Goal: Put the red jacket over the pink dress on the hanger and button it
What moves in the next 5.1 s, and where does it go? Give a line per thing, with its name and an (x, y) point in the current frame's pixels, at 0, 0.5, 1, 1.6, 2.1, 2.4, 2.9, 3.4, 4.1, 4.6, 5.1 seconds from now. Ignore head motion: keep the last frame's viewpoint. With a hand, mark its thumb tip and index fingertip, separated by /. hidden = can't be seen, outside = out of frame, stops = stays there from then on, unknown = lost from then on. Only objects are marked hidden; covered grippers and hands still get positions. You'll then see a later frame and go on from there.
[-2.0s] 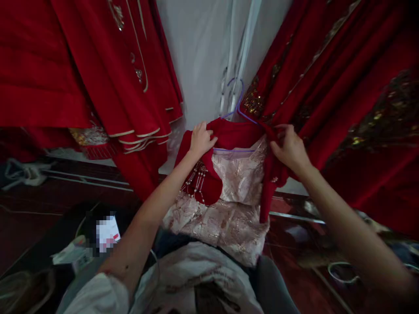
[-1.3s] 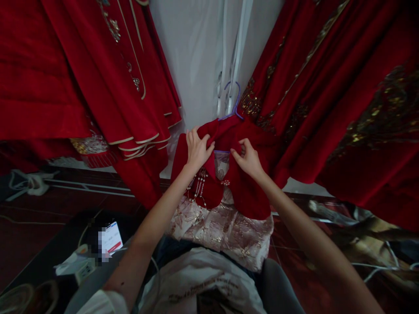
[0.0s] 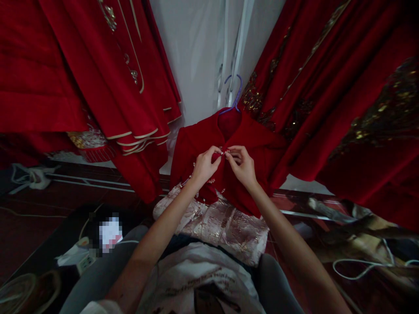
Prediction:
left hand: (219, 157)/(222, 153) (227, 154)/(225, 152) (226, 155)/(225, 154) (227, 161)/(232, 153) (225, 168)/(227, 154) (211, 175)/(213, 171) (206, 165)/(201, 160) (204, 168)/(204, 162) (205, 166)/(205, 161) (202, 167)/(204, 163) (200, 184)/(197, 170)
right hand: (228, 155)/(229, 150) (232, 151)/(231, 146) (229, 153)/(230, 145) (230, 158)/(233, 142) (251, 169)/(253, 159) (243, 189)/(245, 173) (209, 168)/(212, 161) (207, 167)/(208, 162) (208, 165)/(209, 159) (209, 164)/(208, 159) (222, 188)/(221, 183)

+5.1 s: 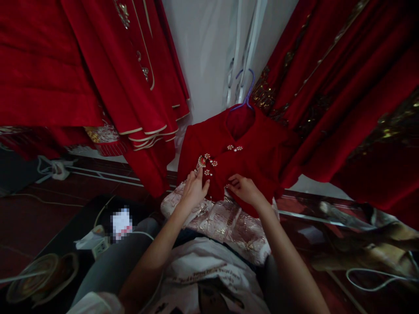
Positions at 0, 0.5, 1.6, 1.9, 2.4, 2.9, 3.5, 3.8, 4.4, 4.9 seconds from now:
left hand: (208, 180)/(205, 167) (211, 178)/(207, 170) (211, 179)/(211, 175) (212, 179)/(211, 175) (213, 179)/(212, 175) (202, 174)/(204, 172) (213, 180)/(214, 178) (214, 182)/(214, 180) (215, 181)/(214, 181) (212, 162)/(211, 159)
right hand: (230, 185)/(228, 180) (230, 185)/(233, 184) (219, 176)/(220, 175) (217, 176)/(218, 175) (219, 176)/(218, 175) (234, 171)/(234, 170) (220, 181)/(221, 178) (219, 180)/(220, 180) (218, 180)/(219, 181) (229, 184)/(231, 184)

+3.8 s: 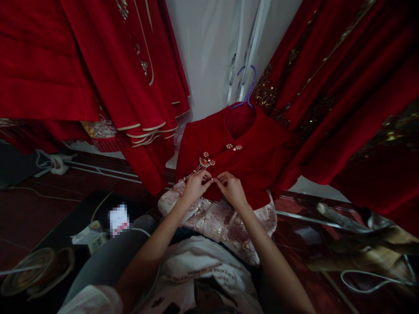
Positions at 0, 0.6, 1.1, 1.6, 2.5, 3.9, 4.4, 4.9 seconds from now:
red jacket with beaded clasps: (231, 156) (231, 156) (232, 157) (234, 157) (237, 155) (238, 131) (182, 173) (182, 173)
pink brocade dress: (219, 221) (219, 221) (219, 221) (219, 221) (219, 221) (219, 221) (227, 198) (226, 200)
left hand: (212, 181)/(211, 179) (213, 181)/(212, 180) (210, 161)/(210, 158) (226, 156)/(227, 147) (240, 145)/(237, 146) unknown
right hand: (217, 179)/(218, 179) (216, 180)/(217, 181) (226, 184)/(229, 184) (229, 191)/(231, 190) (236, 194)/(239, 192) (296, 123)/(293, 136) (285, 133)/(283, 132) (292, 154)/(291, 156)

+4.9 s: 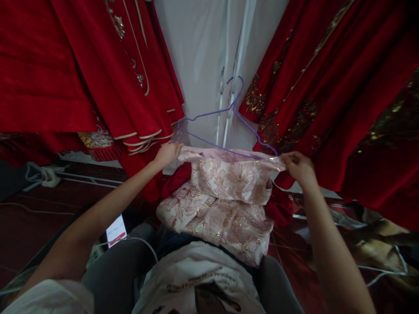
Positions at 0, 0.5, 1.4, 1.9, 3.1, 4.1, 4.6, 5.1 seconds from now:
red jacket with beaded clasps: (178, 180) (178, 180) (178, 180) (178, 180) hidden (179, 182) (179, 169) (178, 159)
left hand: (182, 146)/(178, 151) (215, 154)/(212, 155) (223, 162)/(224, 163) (173, 138)/(176, 141) unknown
right hand: (282, 156)/(282, 157) (260, 175)/(258, 177) (268, 129)/(269, 127) (273, 130)/(271, 128) (268, 135)/(265, 138) (267, 135)/(264, 138) (267, 134)/(265, 138) (272, 132)/(275, 137)

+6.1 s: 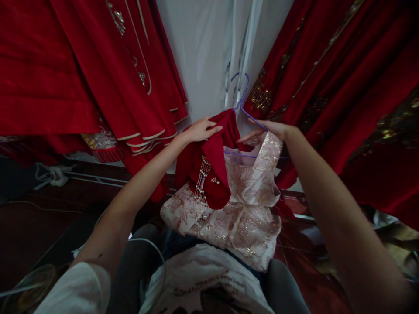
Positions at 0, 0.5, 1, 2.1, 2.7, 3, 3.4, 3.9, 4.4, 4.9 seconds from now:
red jacket with beaded clasps: (206, 157) (212, 154) (225, 150) (233, 162) stops
left hand: (221, 128)/(211, 136) (220, 128)/(211, 135) (222, 130)/(215, 135) (229, 156)/(233, 147) (231, 158)/(235, 154) (236, 157)/(236, 156) (239, 156)/(235, 157) (238, 158)/(236, 158) (238, 155)/(240, 155) (238, 161)/(243, 158)
right hand: (247, 123)/(248, 128) (263, 128)/(265, 121) (310, 142)/(308, 136) (237, 164)/(237, 149) (242, 155)/(242, 149) (243, 153)/(241, 147) (242, 155)/(242, 146) (240, 156)/(241, 147) (238, 162)/(241, 143) (260, 174)/(260, 166)

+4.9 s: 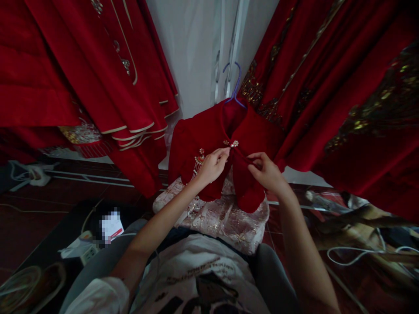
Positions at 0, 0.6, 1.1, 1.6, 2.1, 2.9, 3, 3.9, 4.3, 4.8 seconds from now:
left hand: (228, 153)/(234, 150) (205, 159)/(199, 154) (202, 152)/(204, 153) (207, 160)/(206, 155) (207, 160)/(207, 155) (207, 159)/(207, 156) (205, 162)/(205, 155) (210, 183)/(213, 180) (210, 184)/(210, 180) (213, 183)/(212, 179)
right hand: (250, 166)/(250, 157) (236, 175)/(237, 162) (209, 160)/(209, 156) (211, 160)/(212, 156) (211, 157)/(211, 153) (212, 154)/(211, 151) (215, 158)/(212, 154) (222, 186)/(224, 179) (212, 183)/(215, 176) (216, 179)/(215, 175)

